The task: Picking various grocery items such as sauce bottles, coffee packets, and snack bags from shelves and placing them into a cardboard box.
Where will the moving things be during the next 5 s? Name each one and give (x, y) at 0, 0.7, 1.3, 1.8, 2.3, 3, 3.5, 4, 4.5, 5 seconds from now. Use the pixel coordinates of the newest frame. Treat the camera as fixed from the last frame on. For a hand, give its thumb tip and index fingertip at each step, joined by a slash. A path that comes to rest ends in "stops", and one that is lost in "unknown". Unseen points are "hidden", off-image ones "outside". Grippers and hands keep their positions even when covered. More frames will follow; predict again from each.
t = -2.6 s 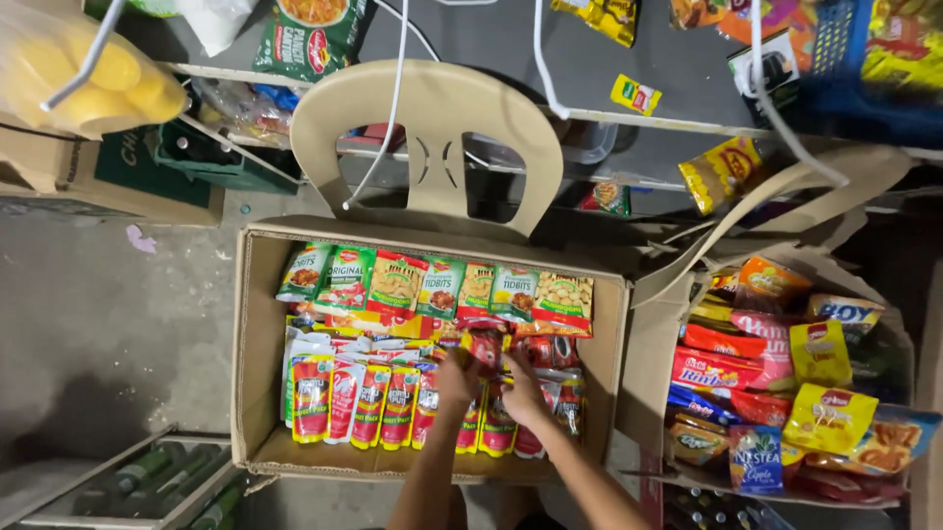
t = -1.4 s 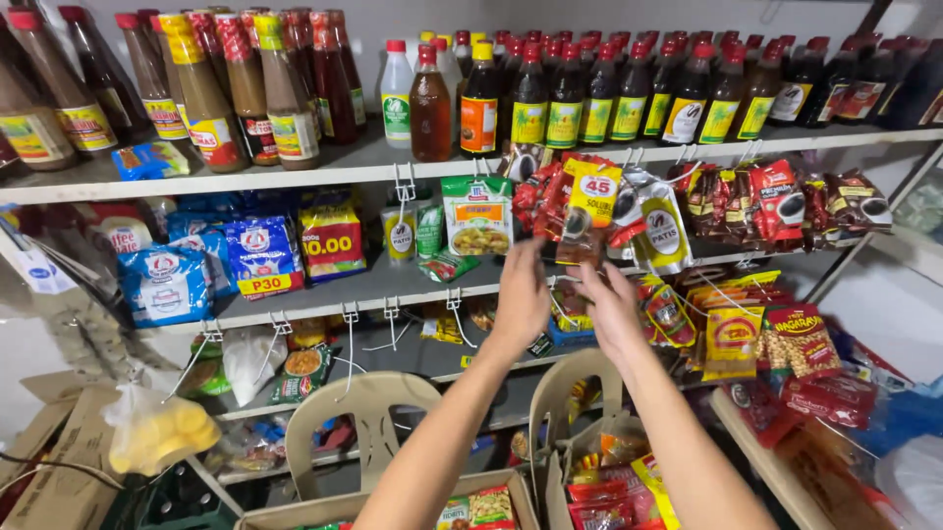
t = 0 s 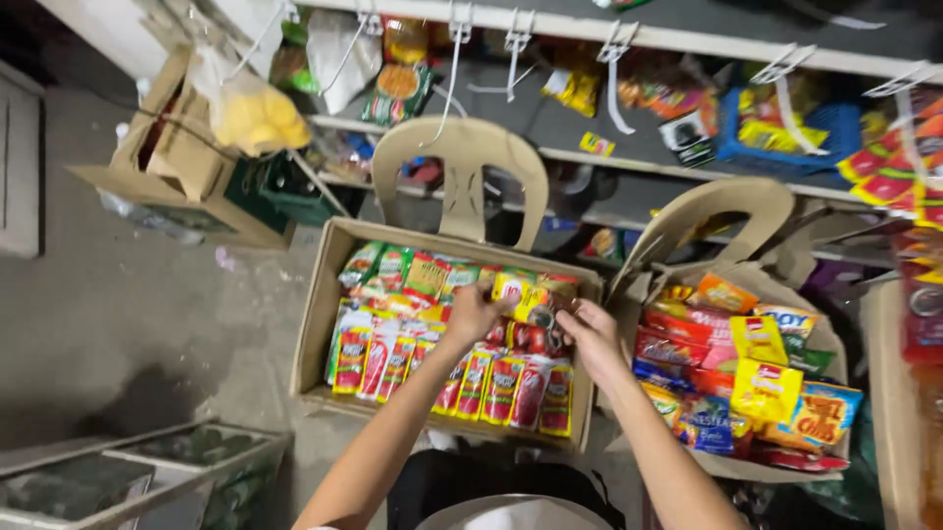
yellow and brown 45 coffee packet: (525, 299) (526, 359) (545, 343) hidden hidden (539, 334) stops
red Great Taste coffee packet: hidden hidden hidden outside outside (734, 167) (548, 291) (481, 358) (459, 327) hidden
left hand: (515, 297)/(511, 286) (501, 363)/(501, 343) (550, 351)/(551, 328) (781, 187)/(772, 156) outside (756, 172)/(742, 148) (520, 282)/(531, 281) (472, 359)/(462, 341) (447, 342)/(442, 320) (476, 293)/(485, 266)
right hand: (559, 313)/(558, 305) (547, 360)/(552, 354) (563, 356)/(570, 336) (823, 198)/(807, 172) outside (783, 197)/(811, 166) (555, 293)/(560, 280) (490, 352)/(500, 340) (465, 353)/(468, 321) (541, 307)/(541, 266)

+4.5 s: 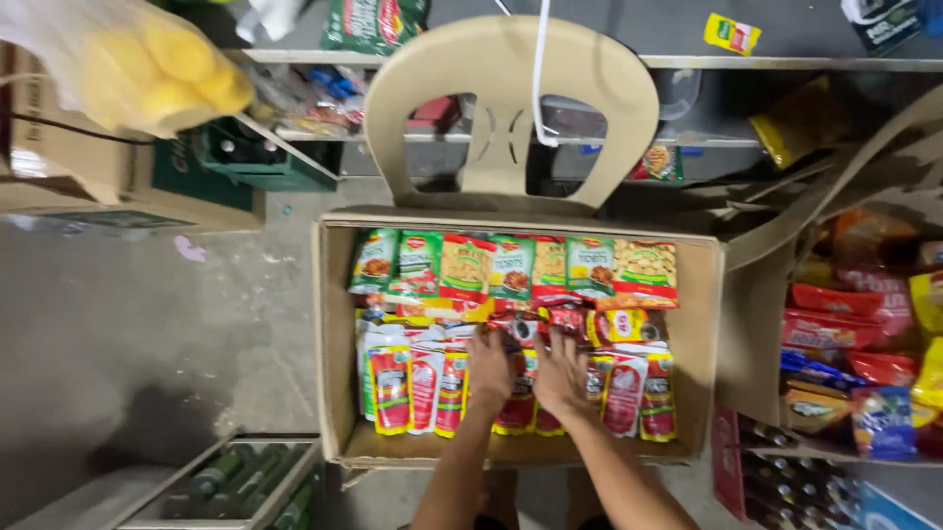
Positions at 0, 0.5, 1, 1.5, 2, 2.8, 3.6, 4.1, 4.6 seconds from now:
red Nescafe packet with yellow strip: hidden hidden hidden hidden hidden (560, 335) (467, 318) (480, 341) hidden
left hand: (510, 355)/(497, 328) (572, 328)/(580, 284) unknown
right hand: (540, 373)/(536, 329) (682, 340)/(683, 284) outside unknown

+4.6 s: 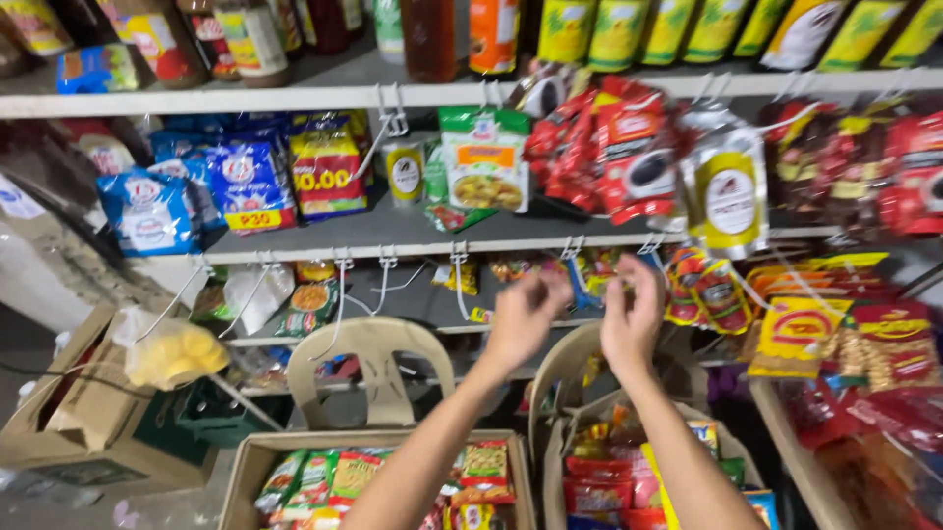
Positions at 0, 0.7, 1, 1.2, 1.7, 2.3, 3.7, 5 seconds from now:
red Great Taste coffee packet: (634, 152) (662, 131) (569, 226) (486, 311) (340, 484) outside hidden hidden
red Nescafe packet with yellow strip: hidden hidden (605, 133) (605, 133) hidden hidden (615, 135) (333, 403)
left hand: (564, 290)/(562, 290) (643, 163)/(619, 155) (573, 233)/(555, 211) (488, 322)/(470, 294) (319, 489)/(316, 488) outside (574, 157)/(559, 148) (315, 408)/(335, 406)
right hand: (611, 280)/(620, 262) (681, 174)/(682, 160) (605, 258)/(611, 231) (518, 323)/(510, 310) (365, 477)/(369, 463) outside/(336, 515) (628, 197)/(630, 171) (386, 404)/(381, 394)

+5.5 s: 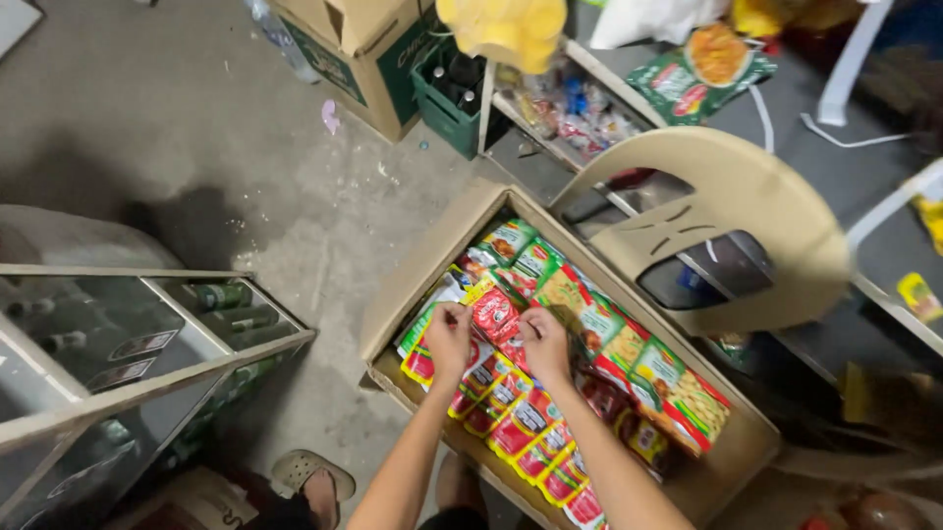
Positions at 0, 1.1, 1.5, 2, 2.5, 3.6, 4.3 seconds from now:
red Nescafe packet with yellow strip: (494, 312) (533, 342) hidden hidden hidden hidden hidden
red Nescafe coffee packet: hidden hidden hidden hidden hidden (495, 315) (475, 290)
left hand: (471, 312)/(458, 312) (690, 357)/(686, 323) outside unknown
right hand: (520, 323)/(521, 317) (679, 375)/(700, 337) outside unknown

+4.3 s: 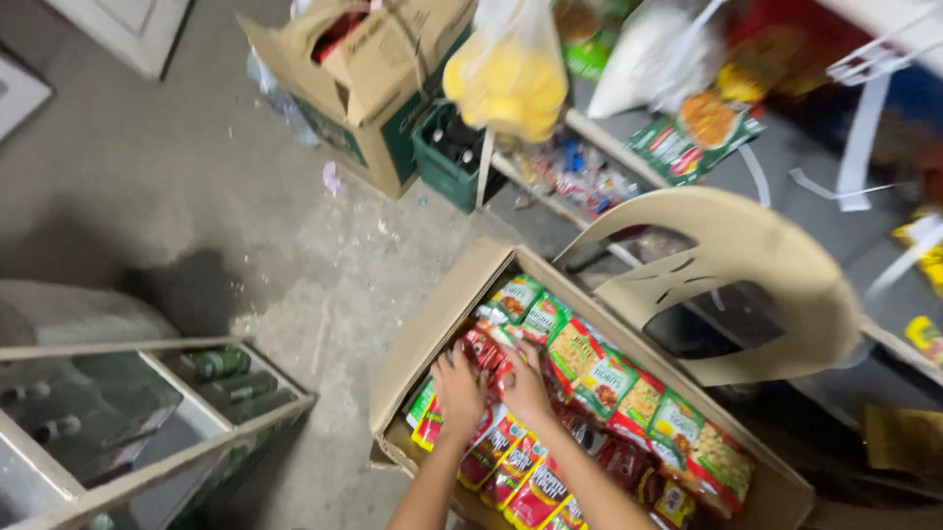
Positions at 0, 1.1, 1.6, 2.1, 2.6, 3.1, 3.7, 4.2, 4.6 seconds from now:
red Nescafe coffee packet: (486, 355) hidden hidden hidden (483, 334) stops
red Great Taste coffee packet: hidden hidden hidden hidden (762, 500) (538, 401) (529, 387) (529, 369) (529, 369)

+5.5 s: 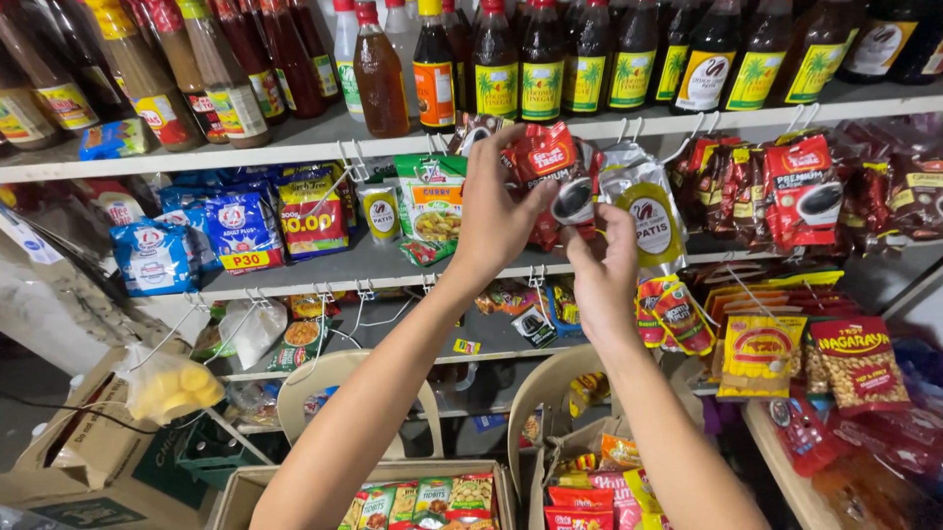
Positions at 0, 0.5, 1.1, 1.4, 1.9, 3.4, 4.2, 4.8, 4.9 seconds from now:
red Great Taste coffee packet: (553, 180) (453, 329) outside outside outside hidden outside stops
red Great Taste coffee packet: hidden hidden hidden hidden hidden (561, 155) (527, 225) (419, 486) (414, 511)
left hand: (553, 182)/(522, 127) (424, 324)/(418, 293) outside outside outside (546, 179)/(536, 102) (487, 229)/(486, 145) (390, 486)/(389, 501) (392, 509)/(391, 521)
right hand: (568, 230)/(586, 207) (470, 351)/(474, 320) outside/(382, 520) outside outside/(368, 520) (607, 175)/(580, 174) (553, 247)/(548, 215) (430, 484)/(427, 473) (426, 510)/(426, 499)

